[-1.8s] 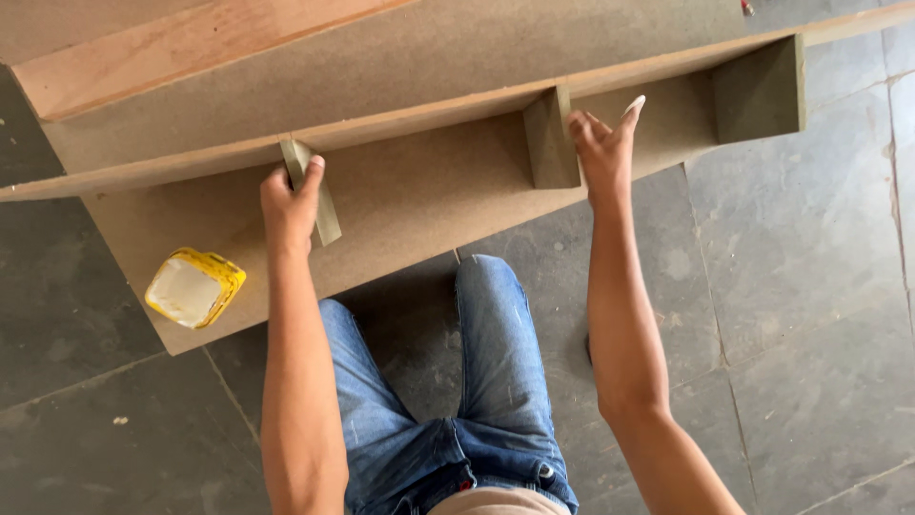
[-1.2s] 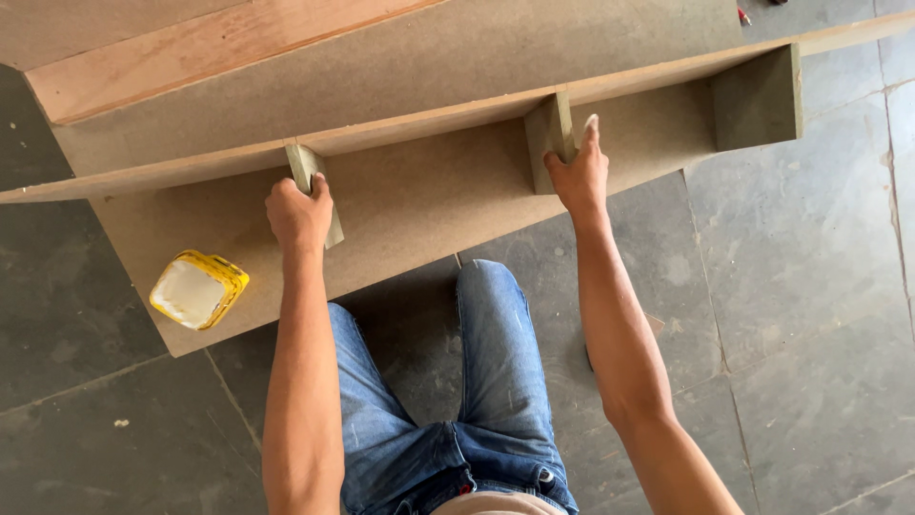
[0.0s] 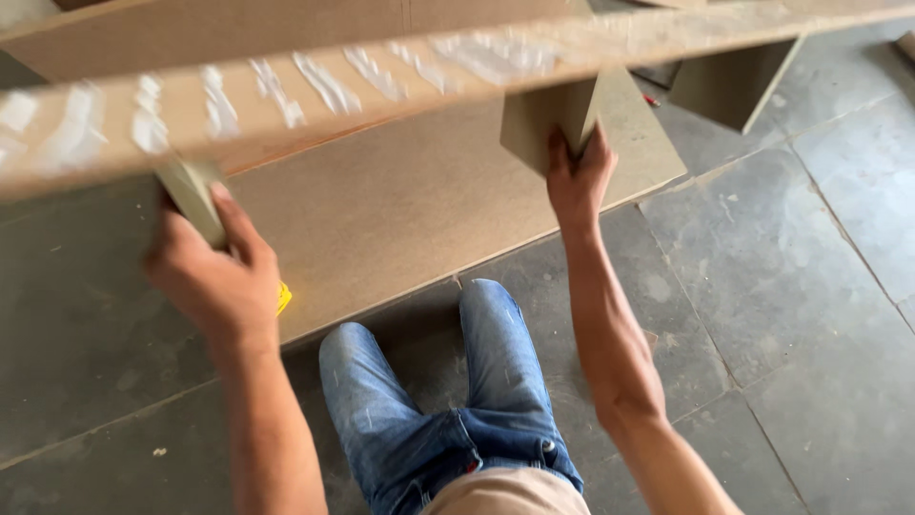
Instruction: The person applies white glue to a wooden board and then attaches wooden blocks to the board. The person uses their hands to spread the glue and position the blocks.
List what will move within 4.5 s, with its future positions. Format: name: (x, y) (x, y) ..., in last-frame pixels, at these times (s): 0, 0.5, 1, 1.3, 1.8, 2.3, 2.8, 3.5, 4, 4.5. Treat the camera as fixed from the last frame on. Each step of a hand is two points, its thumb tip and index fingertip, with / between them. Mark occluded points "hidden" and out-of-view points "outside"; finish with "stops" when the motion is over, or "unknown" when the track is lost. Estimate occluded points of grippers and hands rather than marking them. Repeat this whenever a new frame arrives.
long wooden board with three blocks: (550, 60) outside outside outside (461, 33) (471, 117) (431, 157) (435, 164) (434, 164) (446, 157)
left hand: (218, 191)/(208, 190) (108, 147)/(54, 56) unknown

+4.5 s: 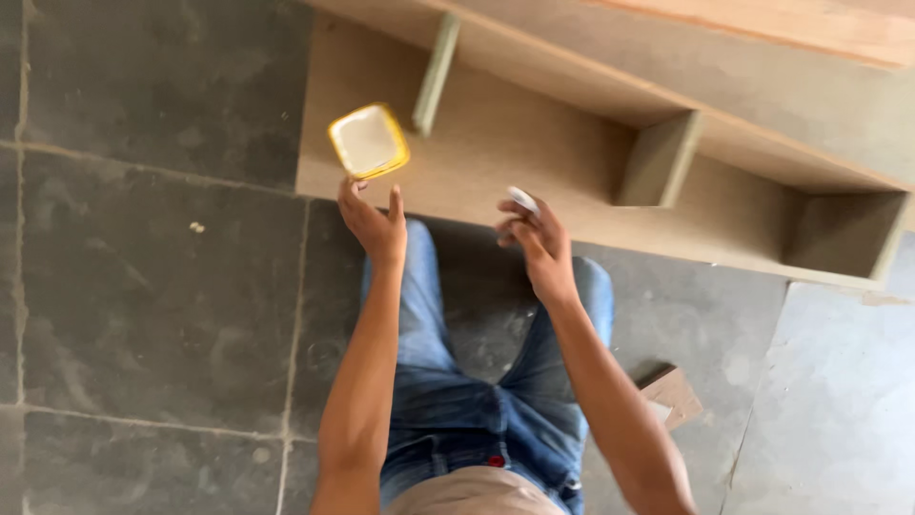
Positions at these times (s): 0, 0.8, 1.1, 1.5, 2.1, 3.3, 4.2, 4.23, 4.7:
yellow glue tub: (369, 142) (347, 176) (343, 174) (351, 138) (347, 116) stops
left hand: (399, 193)/(356, 182) (368, 192)/(336, 152) (368, 204)/(326, 160) (381, 176)/(339, 143) (384, 144)/(324, 118) (382, 147)/(331, 123) stops
right hand: (523, 223)/(520, 195) (351, 231)/(352, 162) (362, 227)/(370, 171) (433, 201)/(419, 163) (463, 91)/(463, 22) (472, 117)/(443, 67) (496, 98)/(452, 64) (497, 92)/(454, 57) (485, 85)/(448, 43)

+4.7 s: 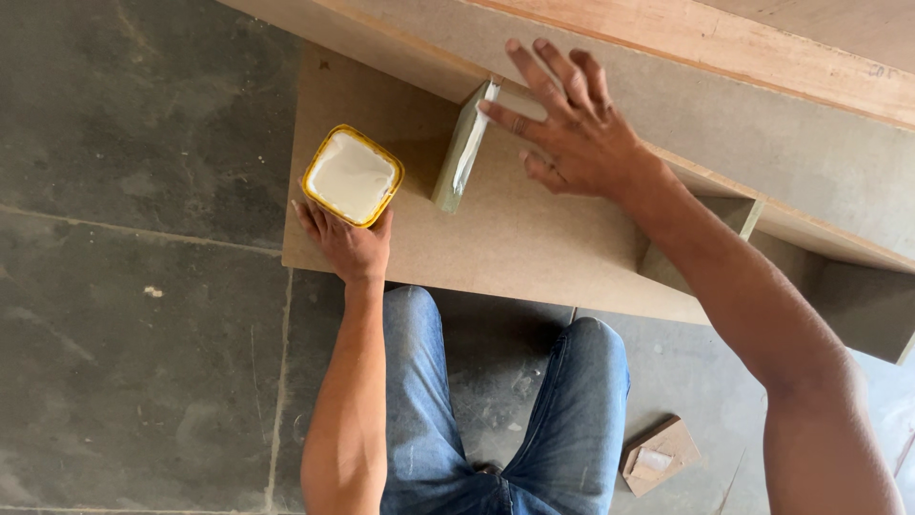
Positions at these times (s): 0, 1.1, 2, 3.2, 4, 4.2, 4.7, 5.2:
yellow glue tub: (352, 177) (351, 176) (351, 175) (356, 175) (446, 274) (549, 249) (574, 234) (577, 231)
left hand: (387, 203)/(325, 177) (386, 204)/(328, 178) (388, 201)/(325, 177) (390, 199)/(319, 175) (472, 307)/(422, 273) (564, 282)/(527, 249) (590, 256)/(563, 225) (589, 255)/(558, 226)
right hand: (522, 150)/(483, 103) (539, 158)/(505, 103) (514, 180)/(477, 136) (462, 272)/(426, 224) (845, 357)/(850, 297) (780, 293)/(804, 238) (724, 253)/(757, 209) (732, 272)/(728, 243)

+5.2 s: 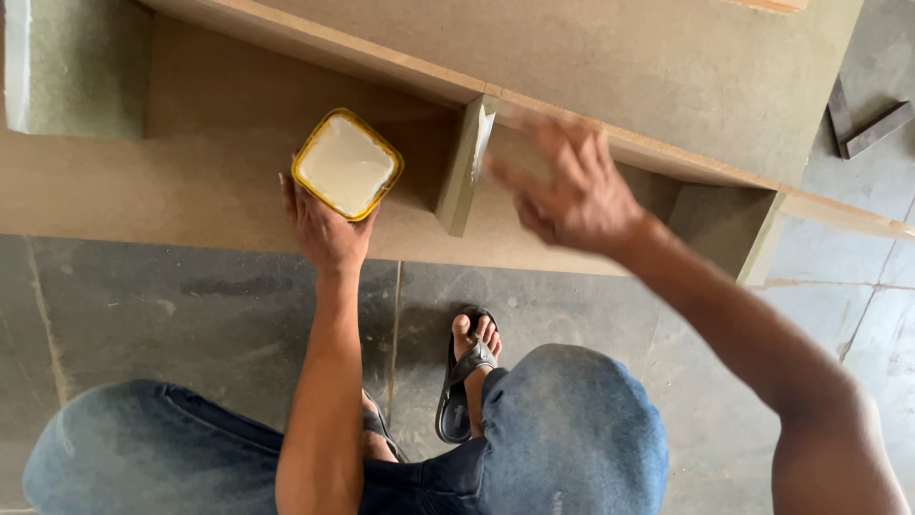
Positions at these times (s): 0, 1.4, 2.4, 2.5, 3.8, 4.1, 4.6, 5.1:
yellow glue tub: (347, 164) (348, 167) (350, 161) (348, 165) (343, 162) (317, 159) (334, 121) (339, 149)
left hand: (378, 195)/(309, 159) (381, 193)/(314, 160) (381, 191)/(315, 158) (380, 191)/(315, 160) (371, 188)/(286, 154) (331, 185)/(229, 154) (375, 182)/(261, 135) (372, 191)/(304, 158)
right hand: (514, 197)/(478, 157) (534, 157)/(507, 96) (518, 189)/(475, 136) (512, 201)/(474, 143) (418, 251)/(372, 187) (367, 275)/(323, 144) (452, 273)/(410, 207) (493, 251)/(481, 170)

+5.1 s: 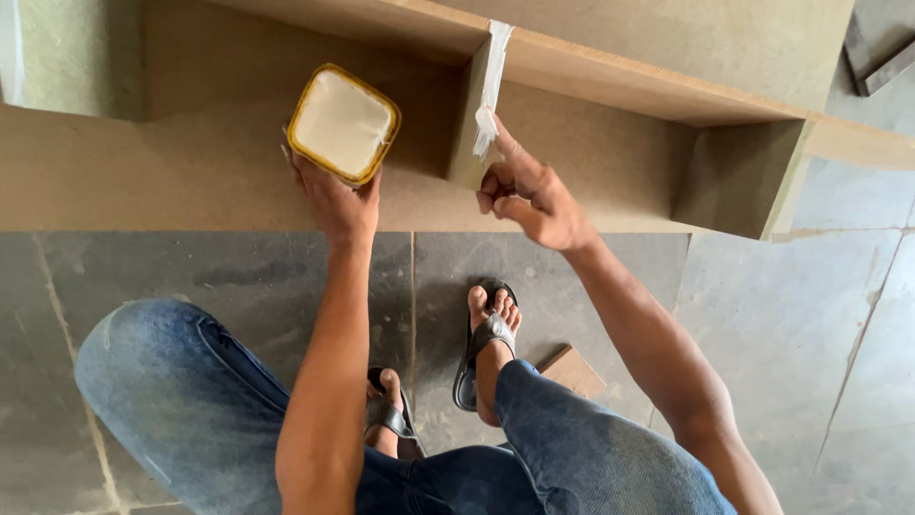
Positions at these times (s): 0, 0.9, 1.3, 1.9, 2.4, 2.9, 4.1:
yellow glue tub: (343, 124) (340, 131) (339, 128) (391, 116) (621, 180) (579, 160) (590, 195)
left hand: (379, 168)/(308, 135) (378, 164)/(301, 137) (378, 166)/(305, 135) (454, 187)/(337, 128) (619, 226)/(598, 170) (588, 194)/(565, 161) (604, 192)/(552, 168)
right hand: (510, 212)/(493, 125) (526, 177)/(484, 126) (500, 266)/(457, 218) (733, 342)/(749, 283) (857, 311)/(884, 251) (776, 193)/(819, 116) (565, 177)/(527, 122)

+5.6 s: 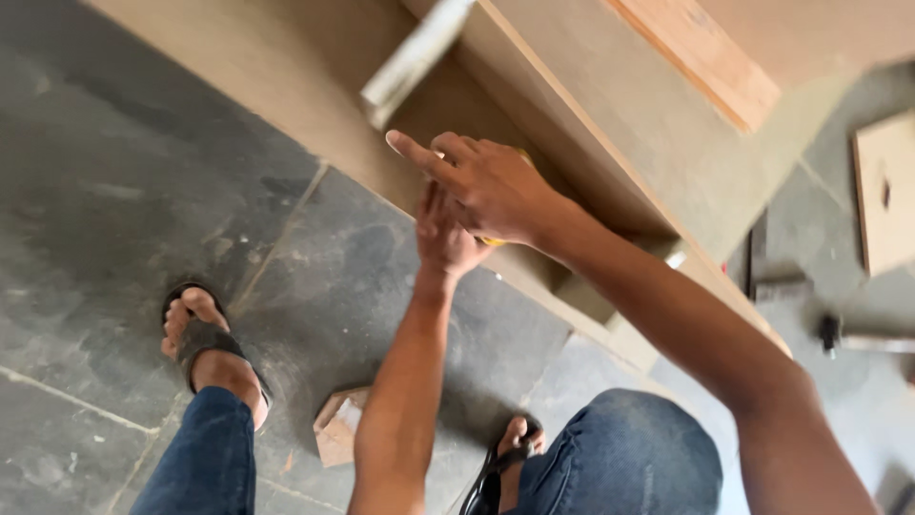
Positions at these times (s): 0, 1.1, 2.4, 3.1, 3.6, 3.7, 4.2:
yellow glue tub: (493, 237) (479, 182) (488, 187) (487, 185) (486, 183) (492, 188) (579, 216)
left hand: (501, 225)/(468, 170) (494, 220)/(469, 180) (497, 220)/(476, 185) (498, 219)/(476, 184) (500, 216)/(477, 180) (505, 220)/(482, 182) (586, 235)/(549, 195)
right hand: (460, 198)/(417, 126) (657, 282)/(665, 233) (657, 288)/(674, 233) (629, 328)/(643, 281) (622, 343)/(636, 296) (627, 354)/(645, 306) (597, 307)/(618, 237)

